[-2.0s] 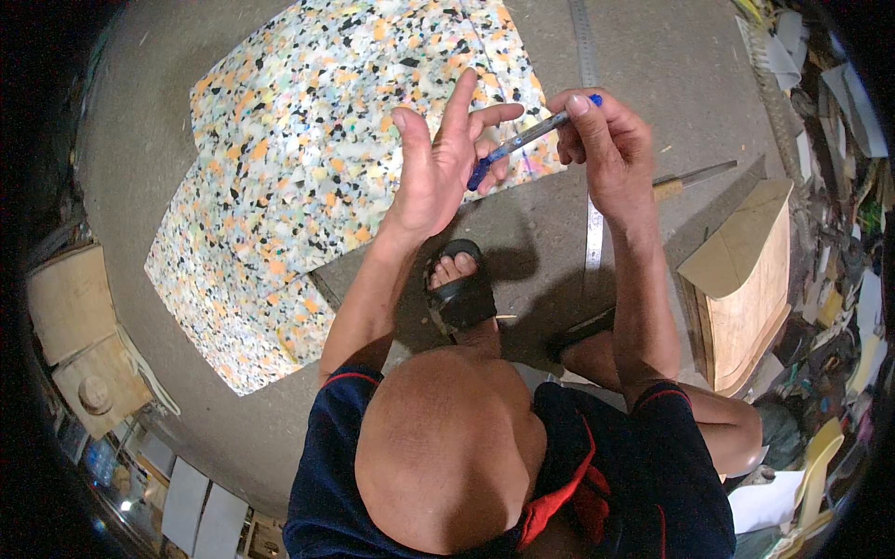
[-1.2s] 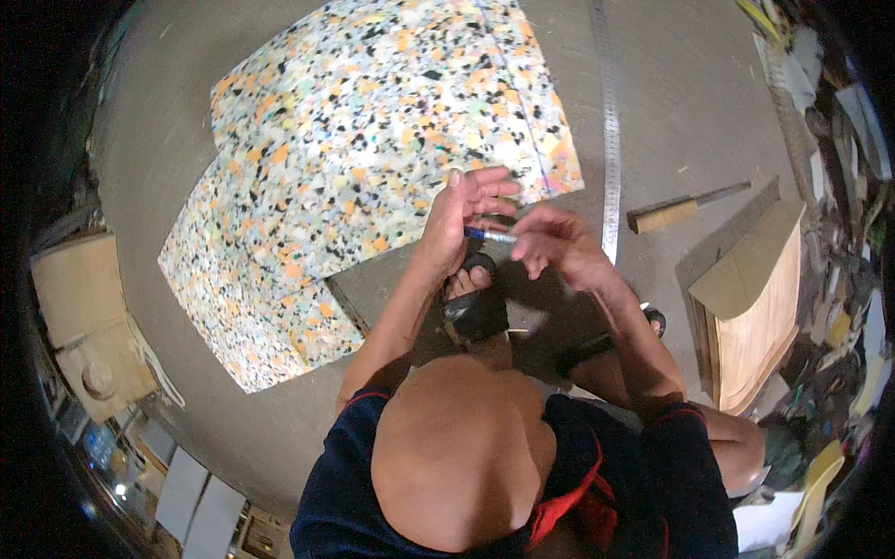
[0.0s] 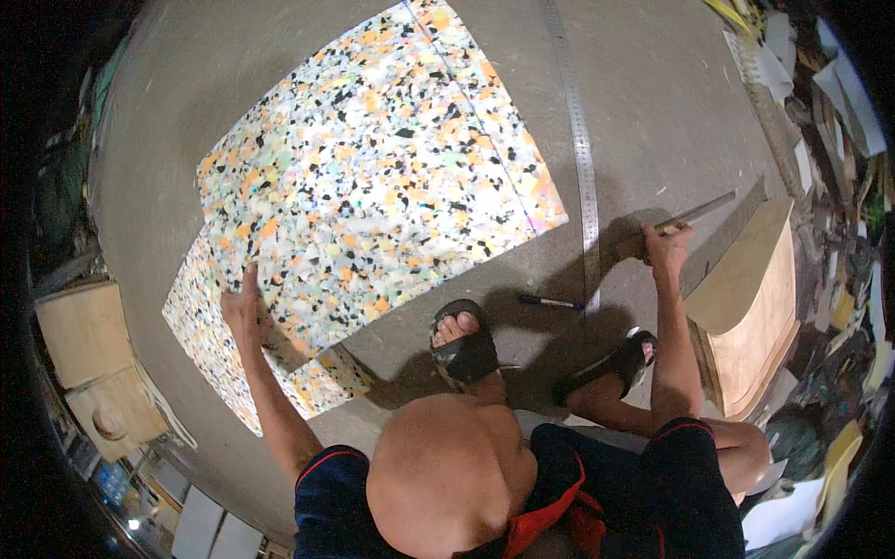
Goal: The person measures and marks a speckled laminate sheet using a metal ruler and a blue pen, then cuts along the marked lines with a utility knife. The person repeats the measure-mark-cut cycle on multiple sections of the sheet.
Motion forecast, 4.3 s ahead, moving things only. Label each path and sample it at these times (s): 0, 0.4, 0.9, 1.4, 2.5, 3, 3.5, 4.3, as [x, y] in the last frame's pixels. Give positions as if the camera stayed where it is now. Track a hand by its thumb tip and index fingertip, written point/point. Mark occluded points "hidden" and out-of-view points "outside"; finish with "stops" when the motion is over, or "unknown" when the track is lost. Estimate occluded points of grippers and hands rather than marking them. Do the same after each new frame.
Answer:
long knife with wooden handle: [678, 221] [636, 155] [468, 76] [459, 67] [437, 34] [441, 37] [448, 54] [454, 61]
speckled foam sheet: [371, 182] [379, 165] [384, 170] [385, 160] [382, 155] [381, 155] [379, 162] [378, 163]
left hand: [254, 270]/[233, 293] [268, 201]/[241, 200] [400, 14]/[385, 10] [400, 9]/[388, 13] stops
right hand: [648, 220]/[678, 223] [619, 187]/[643, 154] [497, 140]/[498, 93] [488, 130]/[481, 83] [464, 89]/[457, 47] [463, 94]/[459, 52] [474, 108]/[466, 64] [482, 119]/[474, 75]

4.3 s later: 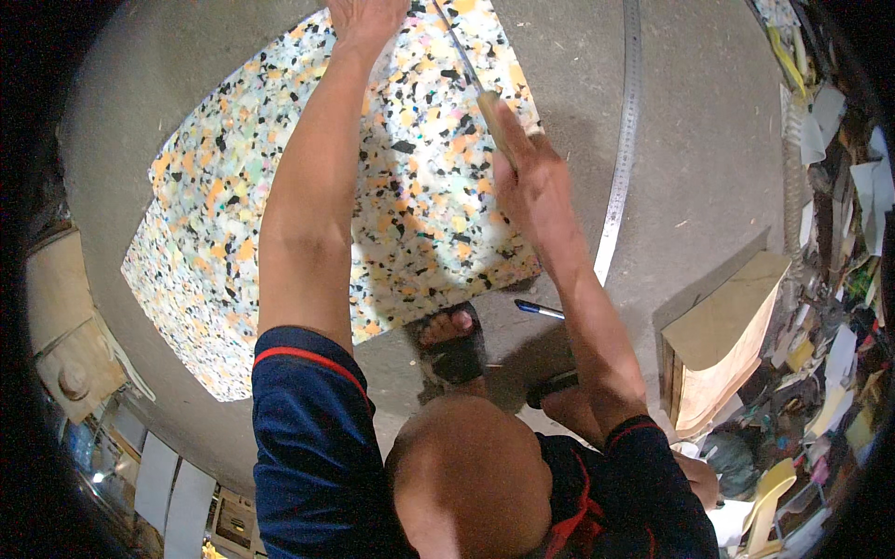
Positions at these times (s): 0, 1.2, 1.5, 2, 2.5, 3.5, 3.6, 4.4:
long knife with wooden handle: [480, 89] [511, 160] [530, 203] [546, 237] [547, 244] [553, 258] [556, 260] [567, 284]
right hand: [501, 155]/[501, 103] [528, 223]/[531, 178] [540, 256]/[547, 213] [552, 286]/[559, 250] [553, 291]/[561, 255] [560, 306]/[569, 273] [561, 306]/[570, 273] [568, 321]/[578, 292]

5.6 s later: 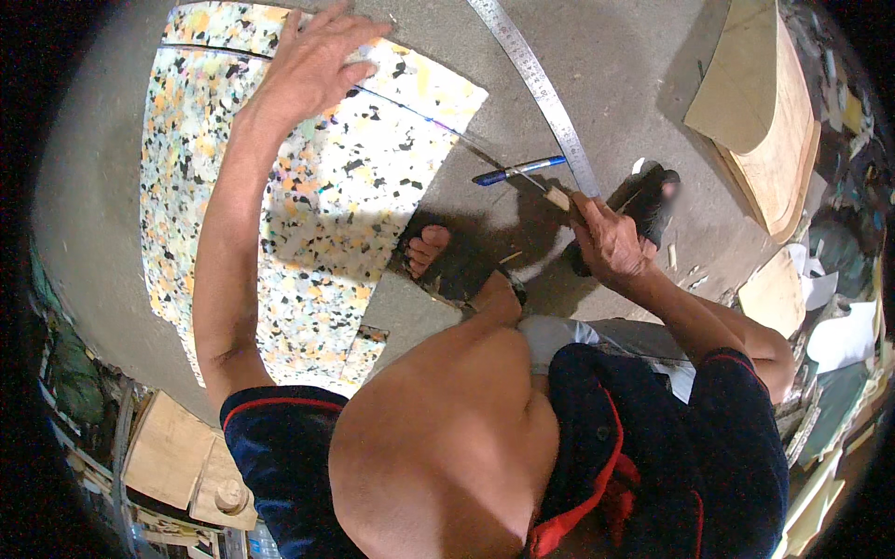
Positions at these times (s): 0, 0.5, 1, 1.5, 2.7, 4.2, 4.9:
long knife with wooden handle: [540, 186] [597, 227] [602, 53] [586, 48] stops
speckled foam sheet: [287, 189] [287, 189] [287, 189] [287, 189] hidden [789, 99] [796, 118]
narrow speckled foam strip: [371, 63] [365, 58] outside [440, 106] hidden outside outside
right hand: [579, 226]/[575, 197] [625, 270]/[629, 237] [613, 108]/[622, 75] [444, 172]/[426, 119] unknown

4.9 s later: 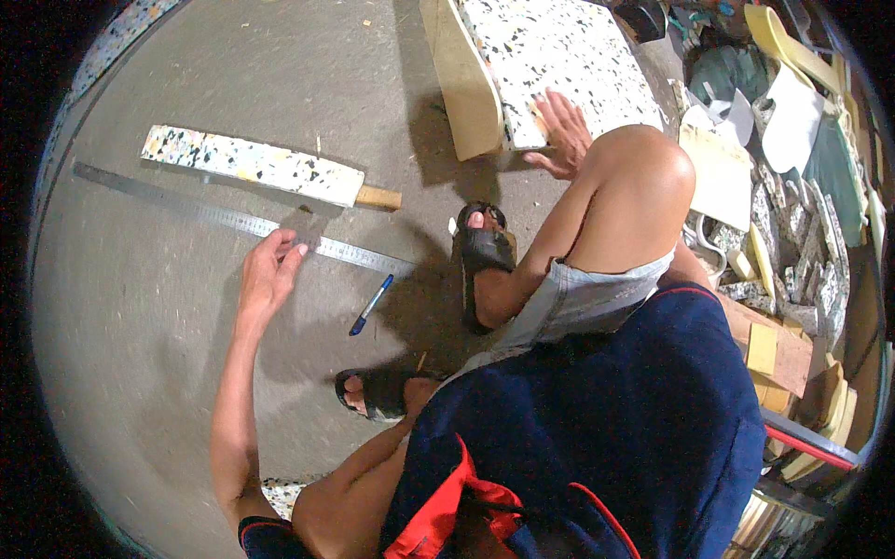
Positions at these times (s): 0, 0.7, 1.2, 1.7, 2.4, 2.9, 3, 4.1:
speckled foam sheet: [559, 67] [554, 62] [559, 49] [558, 51] [541, 53] [555, 83] [553, 87] [574, 102]
left hand: [299, 248]/[290, 235] [300, 250]/[291, 236] [297, 252]/[289, 237] [283, 264]/[274, 249] [257, 243]/[254, 239] [296, 221]/[292, 215] [303, 219]/[299, 212] [270, 464]/[260, 466]
right hand: [534, 153]/[540, 101] [496, 160]/[524, 105] [496, 154]/[510, 102] [509, 64]/[522, 50] [640, 93]/[657, 98] [647, 84]/[649, 106] [641, 89]/[646, 110] [408, 124]/[401, 91]

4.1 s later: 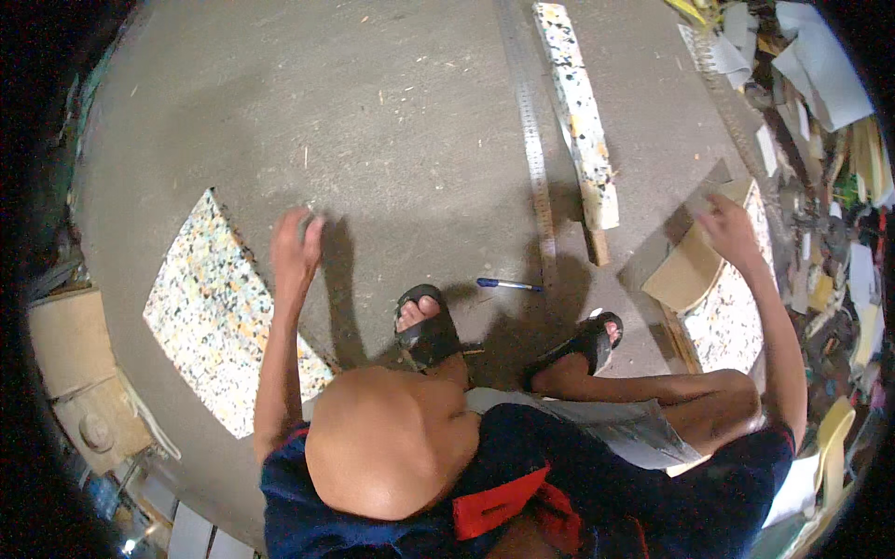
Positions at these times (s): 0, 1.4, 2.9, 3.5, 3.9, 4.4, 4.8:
blue pen: [509, 284] [509, 284] [556, 223] [531, 220] [431, 200] [337, 289] [306, 317]
long metal ruler: [533, 147] [533, 147] [491, 175] [408, 226] [260, 236] [184, 323] [246, 338]
speckled foam sheet: [221, 314] [225, 264] [280, 222] [274, 242] [264, 237] [282, 226] [290, 224]
narrow speckled foam strip: [579, 115] [309, 289] hidden hidden hidden hidden hidden
left hand: [318, 223]/[303, 212] [254, 222]/[222, 218] [374, 278]/[358, 244] [374, 285]/[368, 261] [309, 301]/[287, 288] [234, 325]/[226, 332] [231, 332]/[210, 326]
right hand: [704, 217]/[713, 199] [709, 223]/[717, 220] [546, 230]/[559, 223] [507, 217]/[518, 215] [414, 203]/[435, 200] [330, 296]/[338, 279] [309, 326]/[309, 309]

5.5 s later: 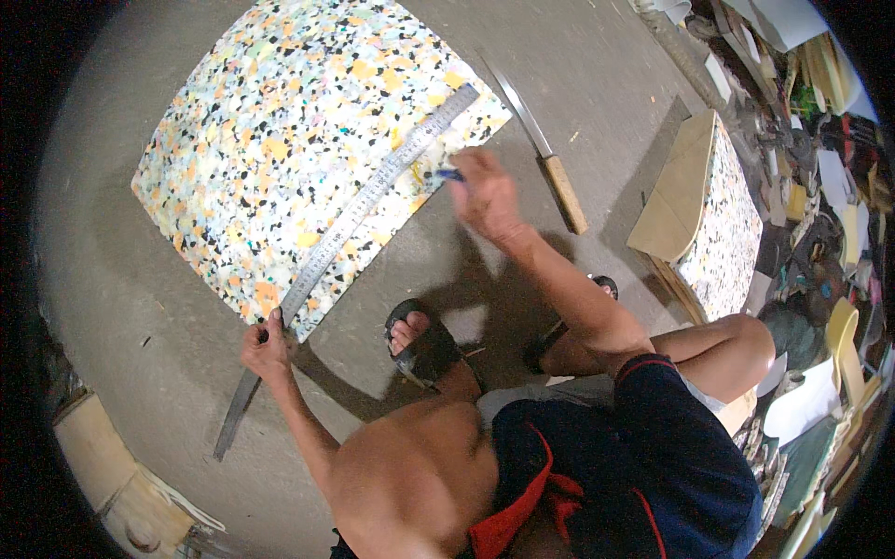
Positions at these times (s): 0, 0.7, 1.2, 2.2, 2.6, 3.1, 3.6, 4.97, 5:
blue pen: [453, 176] [513, 109] [517, 116] [534, 125] [529, 124] [530, 90] [590, 93] [473, 82] [474, 74]
long metal ruler: [343, 231] [281, 317] [301, 284] [371, 323] [364, 316] [319, 276] [327, 286] [345, 306] [332, 290]
speckled foam sheet: [315, 157] [309, 167] [313, 167] [357, 190] [352, 191] [327, 153] [331, 162] [327, 180] [319, 162]
left hand: [270, 309]/[269, 331] [314, 376]/[333, 388] [332, 322]/[343, 343] [368, 363]/[390, 373] [387, 342]/[408, 353] [369, 320]/[390, 331] [368, 316]/[382, 328] [375, 330]/[395, 345] [372, 327]/[391, 343]
right hand: [446, 179]/[451, 159] [489, 131]/[513, 124] [507, 136]/[527, 127] [523, 146]/[543, 137] [519, 147]/[540, 137] [514, 102]/[534, 94] [577, 103]/[594, 90] [459, 96]/[476, 83] [458, 93]/[475, 82]

